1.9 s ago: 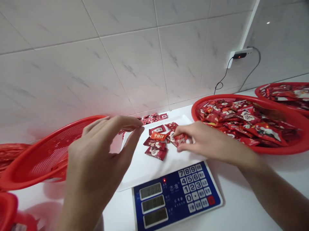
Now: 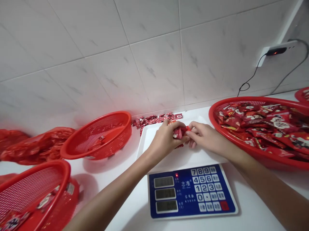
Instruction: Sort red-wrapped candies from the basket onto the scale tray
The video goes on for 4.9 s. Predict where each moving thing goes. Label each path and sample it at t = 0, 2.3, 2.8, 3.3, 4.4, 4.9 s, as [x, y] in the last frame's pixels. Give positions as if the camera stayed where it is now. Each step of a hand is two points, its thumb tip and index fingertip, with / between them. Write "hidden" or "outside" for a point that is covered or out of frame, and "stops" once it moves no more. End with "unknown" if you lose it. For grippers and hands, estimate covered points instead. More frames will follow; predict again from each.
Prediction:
red packet with gold print: hidden hidden hidden [220, 90] [169, 136] [169, 136]
bright red packet with white square mark: hidden hidden hidden [246, 85] [208, 113] [198, 121]
dark red packet with white label: hidden hidden hidden hidden [226, 99] [212, 107]
right hand: [186, 131]/[188, 135] [243, 136]/[238, 135] [245, 138]/[243, 139] [232, 101]/[235, 105] [208, 102]/[206, 97] [196, 110]/[195, 106]

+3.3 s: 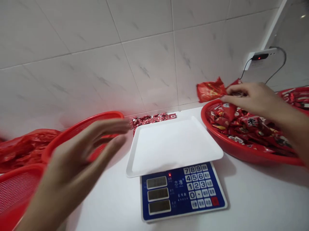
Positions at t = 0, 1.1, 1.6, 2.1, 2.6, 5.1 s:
red packet with gold print: [211, 90] [158, 138] stops
bright red packet with white square mark: [234, 87] [198, 112] [190, 120] [175, 133] [176, 140] [176, 140]
dark red packet with white label: hidden [216, 99] [203, 106] [202, 109] [224, 97] hidden
right hand: [221, 101]/[224, 105] [199, 101]/[197, 97] [188, 110]/[187, 106] [188, 111]/[183, 106] [205, 99]/[201, 94] [223, 112]/[219, 114]

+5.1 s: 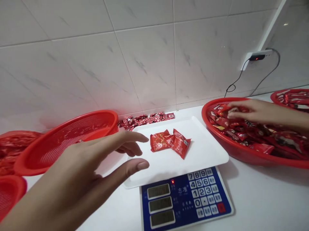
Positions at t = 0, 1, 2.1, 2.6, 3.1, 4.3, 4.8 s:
small maroon and cream candy: hidden [164, 124] [158, 138] stops
small orange-red candy: hidden [192, 114] [195, 114] [186, 111] [176, 133] stops
left hand: [141, 157]/[142, 148] [160, 130]/[157, 135] [142, 127]/[146, 133] [142, 129]/[143, 137] [140, 128]/[142, 132] [139, 130]/[140, 135] [152, 132]/[151, 134]
right hand: [227, 113]/[223, 116] [182, 106]/[185, 117] [185, 109]/[190, 118] [182, 112]/[182, 114] [181, 120]/[178, 125] [215, 132]/[216, 134] [215, 136]/[219, 140]

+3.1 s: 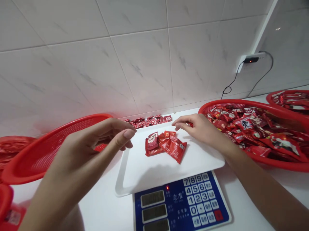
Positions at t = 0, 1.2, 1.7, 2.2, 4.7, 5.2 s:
left hand: [131, 131]/[134, 136] [129, 133]/[131, 139] [143, 136]/[143, 138] [179, 156]/[172, 124] unknown
right hand: [176, 123]/[173, 127] [211, 134]/[213, 136] [211, 138]/[216, 142] [213, 141]/[212, 145] [213, 139]/[207, 127] [220, 134]/[210, 127]

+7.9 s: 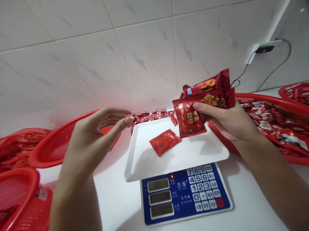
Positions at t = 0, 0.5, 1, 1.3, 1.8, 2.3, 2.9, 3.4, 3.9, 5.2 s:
dark red packet with gold characters: [190, 117] [188, 120] [168, 123] [164, 128] [158, 129] stops
small orange-red candy with lettering: hidden hidden hidden [189, 113] [194, 107] [190, 113] [180, 126] [178, 143] [166, 136] [166, 136]
red candy with white round logo: hidden hidden hidden [180, 113] [185, 105] [180, 109] [168, 126] [137, 121] [166, 146] [155, 133]
dark red packet with yellow label: [212, 100] [207, 105] [195, 113] [210, 102] [217, 97] [213, 100] [201, 110] [195, 115] [199, 113] [201, 109]
long shiny dark red packet: [208, 85] [201, 90] [190, 99] [206, 87] [216, 81] [210, 85] [193, 97] [186, 103] [191, 100] [195, 98]
left hand: [134, 119]/[131, 116] [165, 138]/[166, 143] [167, 130]/[162, 135] [158, 130]/[154, 126] [154, 125]/[150, 122] [153, 125]/[150, 118] [172, 135]/[172, 129] [151, 123]/[146, 123] [178, 152]/[176, 152] [173, 132]/[166, 141]
right hand: [191, 104]/[197, 97] [187, 110]/[190, 102] [179, 117]/[182, 108] [191, 103]/[197, 96] [196, 97]/[205, 93] [192, 102]/[199, 95] [183, 120]/[182, 108] [179, 125]/[181, 113] [183, 118]/[186, 107] [187, 114]/[190, 104]

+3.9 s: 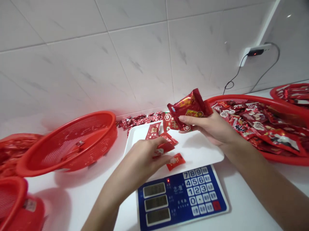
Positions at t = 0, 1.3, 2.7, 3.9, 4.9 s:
red candy with white round logo: [161, 149] [150, 137] [130, 130] hidden [129, 134]
red candy with flower pattern: [169, 121] [170, 127] stops
dark red packet with yellow label: [193, 115] [195, 111] [198, 109] [169, 129] [177, 135]
long shiny dark red packet: [185, 103] [189, 101] [191, 97] hidden hidden
left hand: [173, 155]/[172, 155] [168, 135]/[161, 145] [150, 128]/[147, 124] [155, 132]/[162, 131] [145, 129]/[143, 125]
right hand: [177, 121]/[180, 110] [181, 117]/[185, 107] [183, 109]/[188, 106] [171, 128]/[182, 132] [181, 111]/[181, 116]

